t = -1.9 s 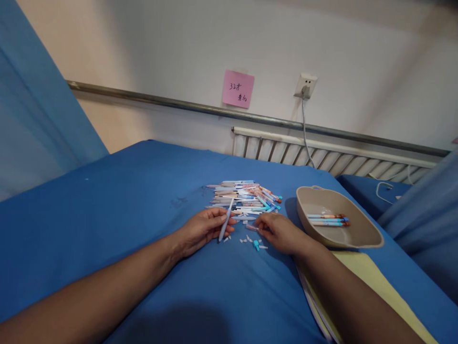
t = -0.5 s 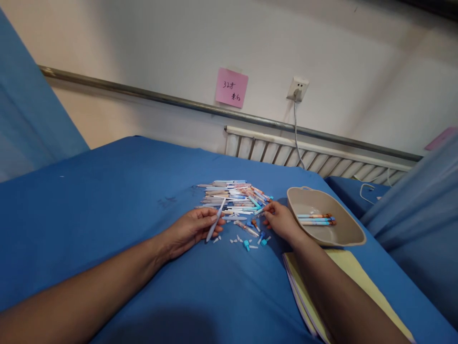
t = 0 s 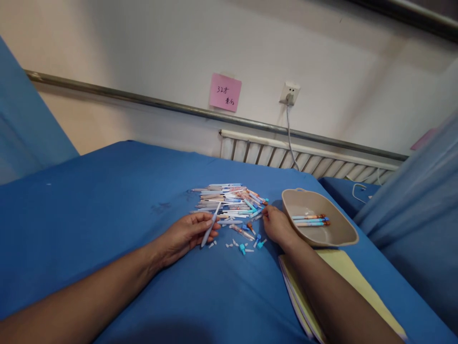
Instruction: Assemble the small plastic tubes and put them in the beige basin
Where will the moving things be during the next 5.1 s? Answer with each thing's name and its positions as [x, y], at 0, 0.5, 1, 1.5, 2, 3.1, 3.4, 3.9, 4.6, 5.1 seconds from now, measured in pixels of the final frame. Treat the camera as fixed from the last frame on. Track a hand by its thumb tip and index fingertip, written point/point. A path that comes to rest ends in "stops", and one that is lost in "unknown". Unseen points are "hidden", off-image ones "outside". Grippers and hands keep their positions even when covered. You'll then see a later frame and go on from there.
pale blue-grey pointed pen barrel: [209, 230] [209, 230] [209, 232] [215, 227] [218, 230] [215, 239] [215, 234] [210, 233] [211, 240] [216, 239]
turquoise patterned pen tube: hidden [248, 204] [247, 209] [242, 216] [243, 222] [233, 236] [236, 233] [235, 232] [234, 236] [235, 232]
left hand: [215, 223]/[217, 221] [216, 223]/[217, 222] [218, 226]/[218, 225] [219, 230]/[222, 226] [219, 234]/[223, 232] [222, 231]/[216, 240] [220, 227]/[219, 229] [221, 237]/[218, 231] [221, 240]/[225, 240] [224, 241]/[226, 241]
right hand: [266, 216]/[262, 213] [251, 219]/[247, 214] [253, 212]/[246, 212] [248, 217]/[244, 219] [244, 225]/[240, 225] [230, 241]/[226, 238] [233, 236]/[230, 236] [234, 236]/[230, 236] [233, 241]/[229, 234] [231, 239]/[231, 234]

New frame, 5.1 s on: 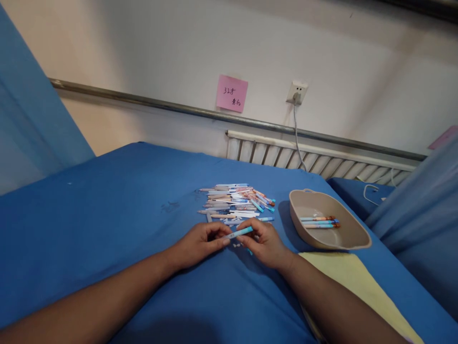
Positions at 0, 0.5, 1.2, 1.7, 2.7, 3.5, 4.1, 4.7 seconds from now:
pale blue-grey pointed pen barrel: [225, 238] [220, 225] [217, 222] [219, 224] [223, 231] [224, 233] [222, 237] [227, 235]
turquoise patterned pen tube: [243, 231] [231, 213] [226, 209] [229, 215] [239, 224] [240, 225] [239, 231] [243, 228]
small blue pen topper: hidden hidden [259, 231] [254, 226] [252, 215] [251, 216] [251, 223] [255, 220]
left hand: [232, 240]/[234, 240] [227, 224]/[225, 226] [224, 221]/[223, 221] [224, 227]/[223, 223] [229, 236]/[227, 231] [229, 235]/[228, 231] [230, 240]/[228, 237] [231, 239]/[229, 237]
right hand: [239, 238]/[239, 233] [252, 240]/[254, 243] [262, 237]/[266, 237] [258, 240]/[255, 233] [251, 215]/[254, 210] [253, 217]/[250, 212] [251, 218]/[254, 226] [266, 214]/[249, 218]

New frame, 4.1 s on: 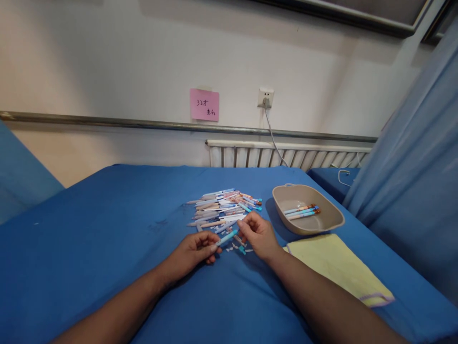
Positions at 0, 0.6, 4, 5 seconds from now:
pale blue-grey pointed pen barrel: [214, 247] [218, 244] [300, 221] [300, 221]
turquoise patterned pen tube: [228, 237] [231, 233] [312, 215] [312, 215]
small blue pen topper: [240, 227] [243, 224] [321, 212] [321, 212]
left hand: [222, 247]/[220, 246] [223, 246]/[221, 245] [298, 206]/[295, 207] [209, 252]/[211, 255]
right hand: [239, 222]/[243, 230] [251, 217]/[238, 223] [231, 242]/[221, 236] [253, 264]/[259, 263]

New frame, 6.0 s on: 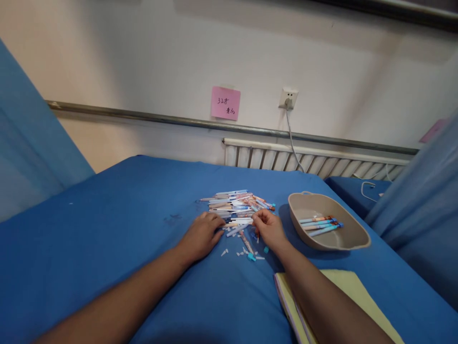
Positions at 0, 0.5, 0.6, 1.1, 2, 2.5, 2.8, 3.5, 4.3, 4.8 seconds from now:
pale pink pointed pen barrel: [223, 226] [225, 230] [221, 221] [210, 212] [214, 214] [215, 215] [215, 215] [219, 221] [223, 222] [216, 210]
left hand: [222, 232]/[227, 228] [225, 230]/[226, 231] [222, 224]/[223, 224] [216, 215]/[214, 213] [218, 218]/[217, 216] [219, 219]/[218, 216] [219, 219]/[218, 216] [220, 224]/[223, 226] [226, 223]/[223, 225] [224, 215]/[224, 216]
right hand: [253, 216]/[254, 221] [254, 215]/[254, 219] [256, 214]/[255, 216] [250, 226]/[248, 225] [249, 233]/[246, 233] [250, 226]/[248, 226] [252, 228]/[250, 228] [254, 222]/[250, 221] [252, 222]/[249, 222] [248, 221]/[244, 222]

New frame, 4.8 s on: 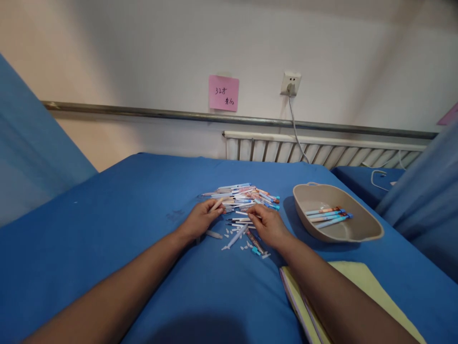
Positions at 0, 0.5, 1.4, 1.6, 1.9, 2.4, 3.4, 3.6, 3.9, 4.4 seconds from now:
pale pink pointed pen barrel: [217, 204] [218, 209] [221, 212] [221, 211] [222, 211] [221, 213] [227, 222] [230, 224] [234, 235] [246, 236]
thin white pen refill: [243, 212] [243, 215] [239, 219] [237, 217] [236, 215] [240, 208] [240, 223] [244, 226] [248, 237] [259, 231]
left hand: [225, 209]/[226, 211] [228, 214]/[227, 216] [232, 218]/[231, 217] [232, 218]/[231, 215] [231, 212]/[233, 213] [226, 209]/[229, 207] [232, 224]/[236, 223] [235, 227]/[238, 223] [244, 239]/[250, 228] [249, 240]/[255, 241]
right hand: [250, 215]/[246, 215] [250, 217]/[246, 218] [247, 224]/[239, 220] [244, 231]/[231, 218] [244, 226]/[233, 217] [248, 218]/[241, 210] [247, 226]/[244, 227] [246, 219]/[246, 224] [245, 217]/[239, 225] [278, 194]/[247, 204]

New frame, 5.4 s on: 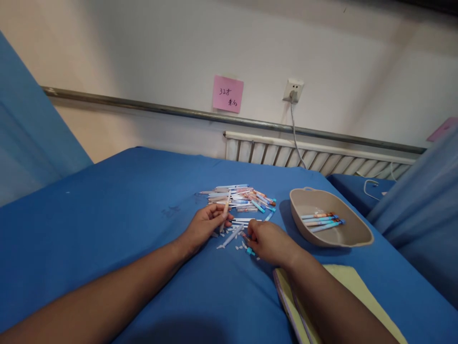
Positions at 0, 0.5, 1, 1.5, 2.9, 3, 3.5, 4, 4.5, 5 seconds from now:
pale pink pointed pen barrel: [225, 214] [225, 216] [223, 216] [223, 216] [230, 217] [230, 219] [229, 222] [227, 224] [227, 225] [235, 220]
thin white pen refill: [228, 198] [229, 199] [227, 196] [228, 196] [243, 210] [244, 212] [243, 216] hidden hidden hidden
light blue patterned pen tube: [268, 217] [268, 217] [268, 218] [267, 218] [264, 203] [263, 204] [257, 209] [251, 219] stops
left hand: [231, 213]/[230, 210] [232, 214]/[230, 210] [229, 211]/[231, 209] [229, 211]/[231, 209] [235, 221]/[239, 219] [235, 222]/[240, 221] [235, 223]/[241, 222] [236, 226]/[241, 224] [237, 228]/[241, 227] [234, 217]/[231, 226]
right hand: [250, 240]/[250, 237] [258, 221]/[260, 225] [263, 218]/[265, 222] [269, 213]/[270, 215] [262, 203]/[263, 196] [261, 203]/[262, 197] [253, 212]/[256, 203] [245, 224]/[244, 222] [244, 225]/[242, 224] [245, 222]/[244, 219]

